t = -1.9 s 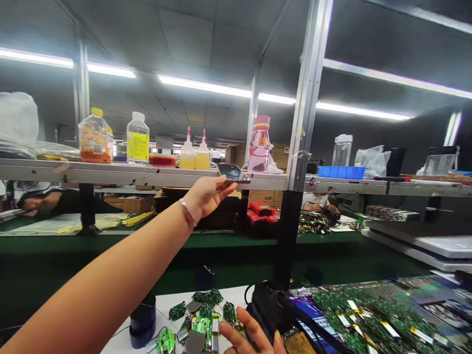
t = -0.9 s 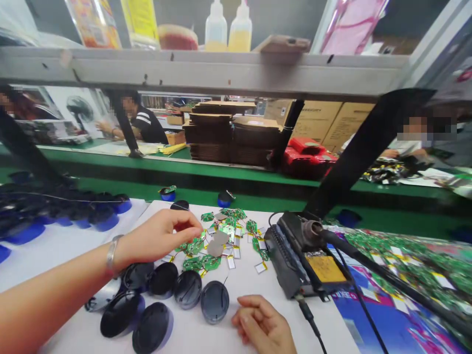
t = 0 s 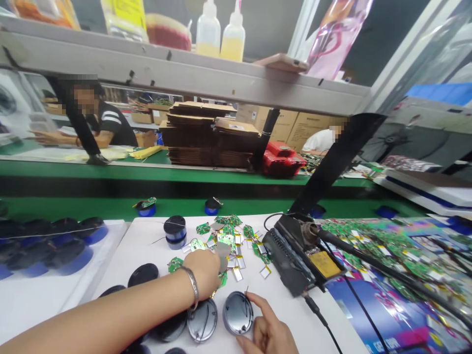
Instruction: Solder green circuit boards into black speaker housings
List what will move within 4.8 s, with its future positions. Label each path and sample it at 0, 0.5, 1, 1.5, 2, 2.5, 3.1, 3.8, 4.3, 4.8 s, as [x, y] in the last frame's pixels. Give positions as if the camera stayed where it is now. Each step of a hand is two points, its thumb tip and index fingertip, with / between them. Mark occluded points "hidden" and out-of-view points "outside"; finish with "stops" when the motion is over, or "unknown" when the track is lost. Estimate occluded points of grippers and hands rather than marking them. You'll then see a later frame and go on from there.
round black speaker housing: [238, 313] [248, 313] [247, 315] [247, 315] [247, 317] [244, 315] [245, 314] stops
green circuit board: hidden [215, 275] [239, 273] [282, 270] [277, 290] [251, 300] [242, 316] stops
green circuit board: hidden [222, 256] [227, 247] [211, 254] hidden hidden hidden hidden hidden hidden
left hand: [219, 280]/[218, 278] [220, 262]/[217, 263] [237, 255]/[226, 249] [224, 259]/[223, 243] [227, 342]/[257, 294] [226, 325]/[234, 337] [239, 316]/[244, 324] [243, 318]/[250, 326] [240, 314]/[244, 328] [243, 315]/[245, 328]
right hand: [240, 338]/[242, 295] [263, 314]/[253, 311] [231, 274]/[229, 277] [288, 275]/[278, 273] [278, 291]/[274, 295] [258, 295]/[249, 297] [252, 313]/[246, 309] [250, 317]/[247, 324] [255, 311]/[251, 316] [251, 316]/[250, 327]

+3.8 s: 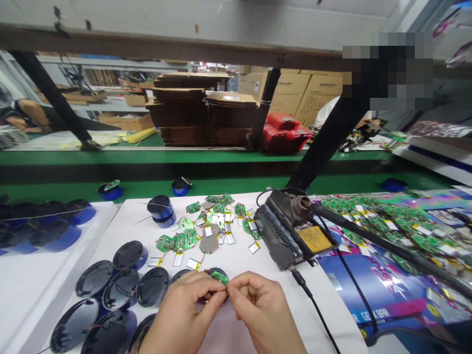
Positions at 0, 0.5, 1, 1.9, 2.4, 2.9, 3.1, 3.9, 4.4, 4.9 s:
soldering iron: [337, 219] [337, 219] [337, 219] [337, 219] [340, 212] [370, 262] [332, 263] [243, 246] [239, 245] [238, 244]
left hand: [221, 290]/[229, 297] [218, 287]/[222, 299] [220, 288]/[223, 299] [220, 286]/[218, 300] [217, 295]/[215, 307] [215, 294]/[215, 304] [216, 297]/[215, 307] [212, 296]/[217, 304] stops
right hand: [227, 290]/[226, 296] [230, 285]/[228, 289] [226, 289]/[227, 299] [264, 264]/[267, 266] [353, 197]/[343, 223] [392, 269]/[391, 271] [344, 263]/[343, 277] [242, 238]/[241, 241] [238, 237]/[237, 244] [236, 237]/[235, 242]

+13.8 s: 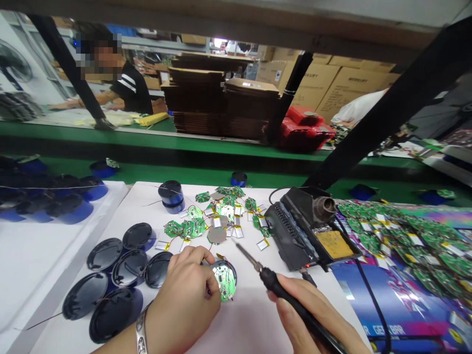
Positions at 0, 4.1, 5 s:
round black speaker housing: [223, 279] [193, 170] [193, 170]
green circuit board: hidden [228, 215] [248, 229]
soldering iron: [274, 284] [290, 288] [269, 249]
left hand: [205, 289]/[212, 304] [216, 223]/[215, 228] [230, 230]/[221, 231]
right hand: [285, 297]/[279, 282] [274, 302]/[269, 293] [251, 235]/[253, 227]

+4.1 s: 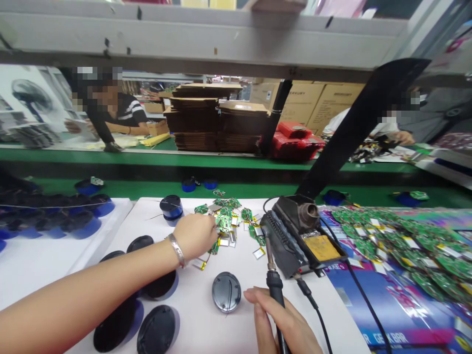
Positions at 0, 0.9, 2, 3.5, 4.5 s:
green circuit board: [223, 225] [238, 236] [249, 248] [236, 278] [238, 292]
soldering iron: [275, 287] [257, 253] [282, 254] [273, 291] [264, 296]
left hand: [212, 233]/[211, 237] [222, 238]/[215, 238] [224, 280]/[223, 245] [207, 292]/[209, 302] [216, 285]/[221, 289]
right hand: [262, 302]/[255, 292] [241, 241]/[242, 233] [261, 257]/[257, 246] [246, 299]/[248, 292] [246, 310]/[243, 297]

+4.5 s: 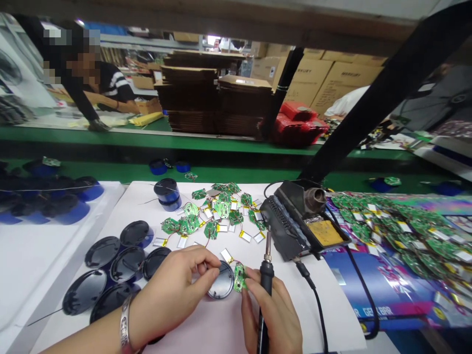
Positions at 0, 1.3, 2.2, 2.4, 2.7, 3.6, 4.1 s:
green circuit board: [240, 276] [237, 263] [227, 280] stops
soldering iron: [266, 280] [269, 275] [255, 287] [256, 284] [268, 276] [265, 267] [262, 262]
left hand: [217, 270]/[222, 274] [237, 254]/[228, 249] [215, 282]/[222, 289] [224, 281]/[228, 291] [224, 281]/[227, 292] [225, 277]/[227, 289] [226, 278]/[227, 288]
right hand: [248, 293]/[245, 282] [250, 284]/[247, 276] [237, 301]/[231, 287] [239, 298]/[234, 286] [247, 290]/[246, 279] [248, 283]/[247, 276] [244, 283]/[245, 274]

